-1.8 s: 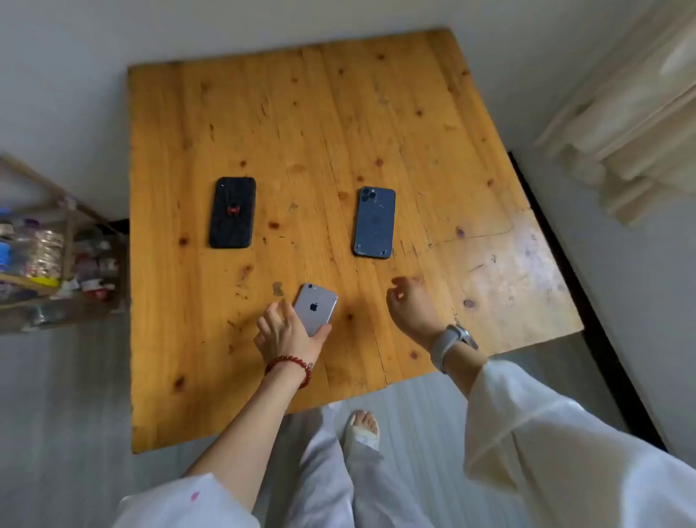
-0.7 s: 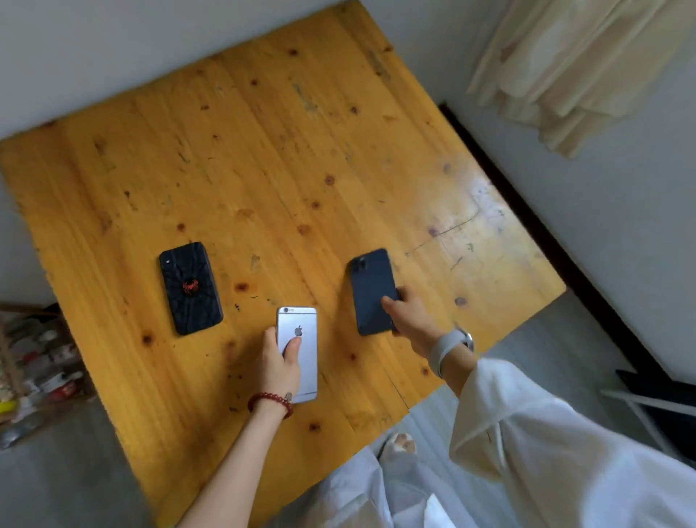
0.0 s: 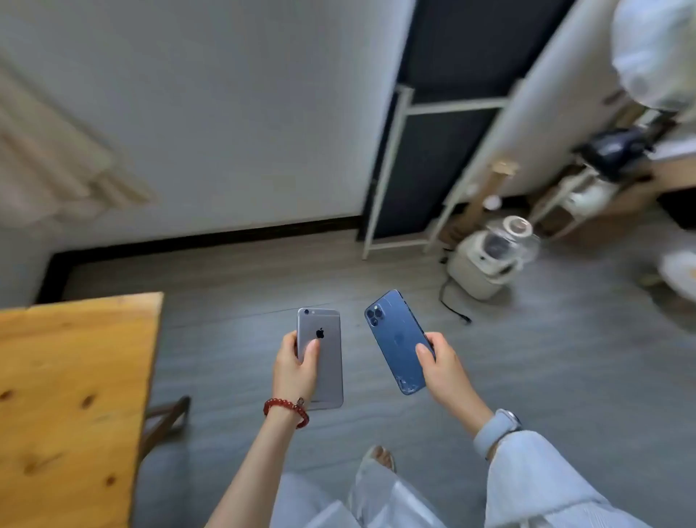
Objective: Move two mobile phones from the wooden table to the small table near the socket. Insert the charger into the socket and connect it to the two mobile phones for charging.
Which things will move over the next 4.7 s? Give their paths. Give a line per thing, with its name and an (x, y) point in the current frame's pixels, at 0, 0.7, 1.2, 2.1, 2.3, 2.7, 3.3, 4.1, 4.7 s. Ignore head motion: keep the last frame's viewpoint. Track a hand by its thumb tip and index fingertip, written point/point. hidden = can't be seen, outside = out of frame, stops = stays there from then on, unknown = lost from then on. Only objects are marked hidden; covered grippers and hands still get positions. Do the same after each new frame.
silver iPhone: (322, 357) (649, 260) outside outside outside outside outside stops
blue iPhone: (400, 341) outside outside outside outside outside outside stops
left hand: (313, 339)/(312, 339) (640, 250)/(634, 251) outside outside outside outside outside outside outside
right hand: (419, 343)/(415, 345) outside outside outside outside outside outside outside outside

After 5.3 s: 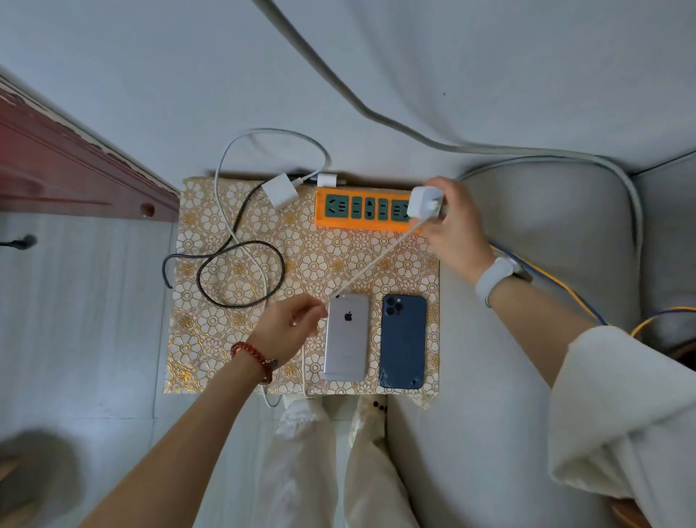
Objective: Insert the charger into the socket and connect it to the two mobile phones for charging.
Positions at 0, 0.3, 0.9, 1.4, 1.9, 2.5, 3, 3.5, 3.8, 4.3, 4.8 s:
white charger with white cable: (425, 202) (417, 204) (402, 205) (398, 206) (398, 213) (394, 226) (399, 217) (400, 218) (403, 214) (401, 205) (402, 206)
left hand: (322, 305)/(328, 314) (293, 233)/(304, 239) (266, 206)/(279, 210) (279, 245)/(291, 253) (298, 259)/(314, 250) (262, 338)/(282, 341) (236, 402)/(258, 375) (260, 452)/(282, 439) (311, 431)/(307, 391) (385, 353)/(389, 330) (380, 354)/(379, 333)
right hand: (412, 223)/(422, 188) (406, 218)/(419, 185) (395, 217)/(399, 194) (399, 229)/(405, 188) (330, 378)/(318, 394) (304, 452)/(282, 465) (436, 400)/(435, 397) (502, 357)/(483, 351) (446, 388)/(429, 384) (428, 358)/(417, 358) (411, 354)/(400, 353)

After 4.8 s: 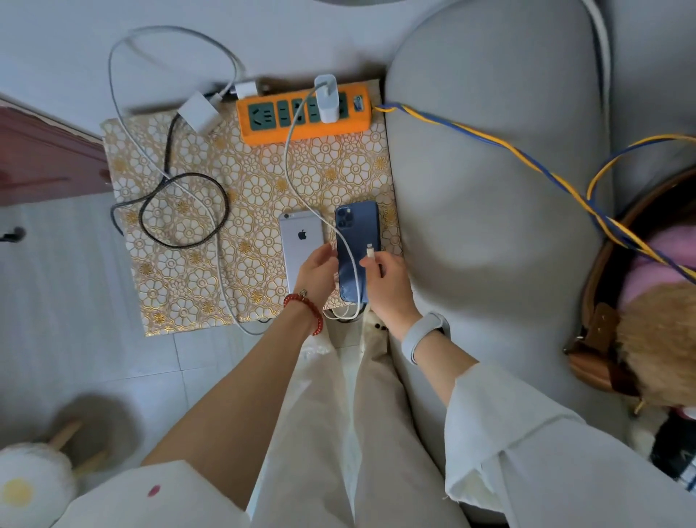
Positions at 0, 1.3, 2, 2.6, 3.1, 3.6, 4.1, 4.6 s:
blue iPhone: (358, 249) (319, 245) (314, 243) (318, 245) (314, 244) (330, 253) (375, 252) (379, 247)
left hand: (337, 265)/(338, 247) (303, 246)/(306, 238) (300, 244)/(305, 238) (303, 245)/(306, 238) (301, 244)/(304, 236) (318, 254)/(315, 242) (355, 254)/(359, 240) (361, 262)/(350, 241)
right hand: (368, 260)/(359, 262) (360, 298)/(360, 323) (356, 290)/(352, 314) (358, 294)/(353, 308) (359, 289)/(352, 301) (361, 310)/(378, 340) (421, 278)/(409, 265) (415, 289)/(409, 269)

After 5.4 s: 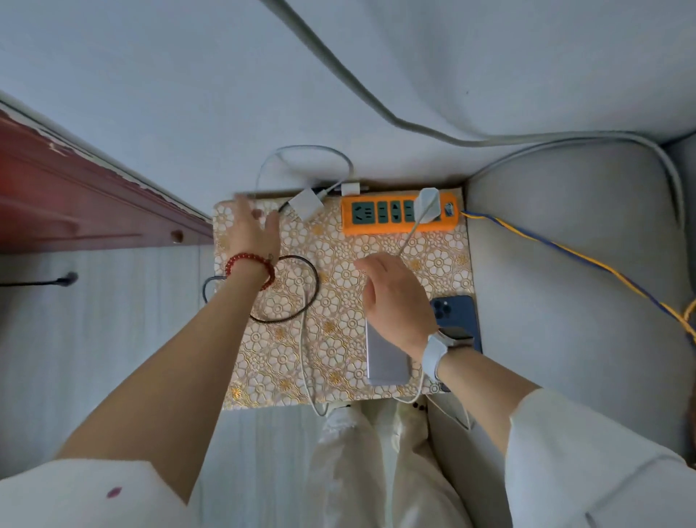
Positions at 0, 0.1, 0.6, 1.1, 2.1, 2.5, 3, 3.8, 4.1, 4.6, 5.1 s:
white charger with white cable: (306, 205) (305, 204) (300, 216) (399, 232) (347, 278) (364, 298) (356, 282) (406, 202) (410, 204) (402, 207) (399, 207)
left hand: (273, 212)/(251, 196) (268, 202)/(274, 198) (254, 244)/(275, 243) (281, 270)/(293, 259) (291, 335)/(333, 300) (219, 269)/(242, 285) (186, 280)/(211, 286) (239, 254)/(249, 249) (250, 250)/(261, 246) (242, 244)/(254, 240) (279, 314)/(279, 307)
right hand: (371, 277)/(358, 258) (374, 260)/(365, 238) (347, 229)/(358, 253) (411, 199)/(413, 196) (381, 272)/(375, 263) (352, 277)/(367, 286) (357, 292)/(345, 268) (398, 218)/(401, 184) (401, 219)/(405, 185) (396, 219)/(396, 190) (396, 239)/(416, 186)

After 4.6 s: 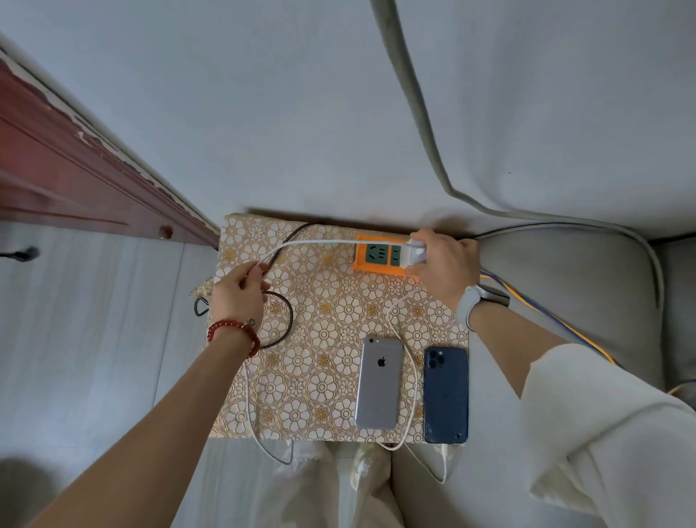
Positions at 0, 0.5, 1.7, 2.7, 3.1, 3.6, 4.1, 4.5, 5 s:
white charger with white cable: (414, 254) (414, 254) (426, 281) (428, 281) (430, 280) (428, 274) (420, 260) (419, 259) (417, 255)
left hand: (254, 265)/(266, 262) (281, 345)/(282, 336) (303, 487)/(320, 508) (275, 477)/(301, 469) (340, 519)/(354, 450) (320, 498)/(327, 425) (273, 472)/(283, 452) (255, 479)/(272, 457) (362, 427)/(359, 394)
right hand: (408, 265)/(412, 237) (411, 288)/(438, 241) (378, 484)/(347, 471) outside (394, 520)/outside (420, 506)/outside (507, 446)/(508, 458) (537, 404)/(527, 409) (444, 413)/(426, 416)

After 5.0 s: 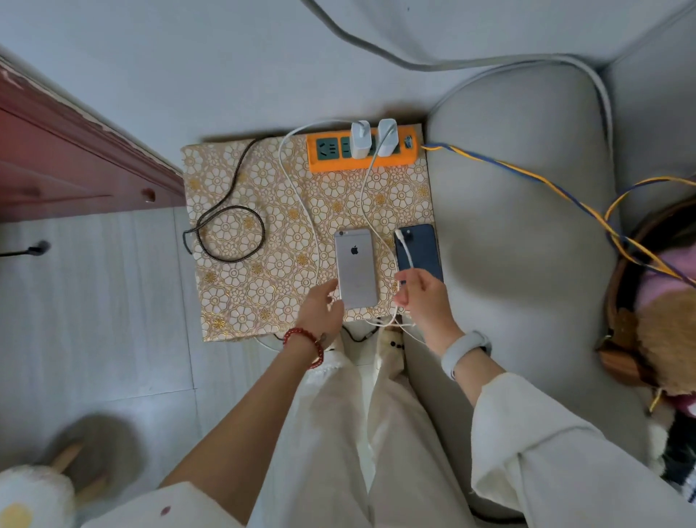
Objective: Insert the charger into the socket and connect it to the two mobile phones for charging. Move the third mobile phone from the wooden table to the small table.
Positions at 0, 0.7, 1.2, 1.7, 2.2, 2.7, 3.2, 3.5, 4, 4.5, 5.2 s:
silver iPhone: (357, 268) (355, 272) (303, 249) (285, 246) (285, 248) (298, 258) (349, 289) (362, 276) (366, 272) (370, 289) hidden
left hand: (340, 300)/(336, 278) (344, 277)/(351, 278) (298, 257)/(304, 254) (281, 252)/(287, 250) (282, 252)/(287, 251) (297, 267)/(303, 265) (340, 297)/(342, 289) (351, 284)/(352, 279) (369, 285)/(349, 271) (294, 337)/(276, 314) outside
right hand: (409, 273)/(392, 278) (408, 291)/(399, 278) (357, 291)/(337, 297) (330, 295)/(321, 313) (333, 293)/(324, 316) (342, 297)/(334, 323) (379, 336)/(372, 350) (414, 307)/(405, 302) (404, 305)/(403, 279) (370, 309)/(360, 296) outside

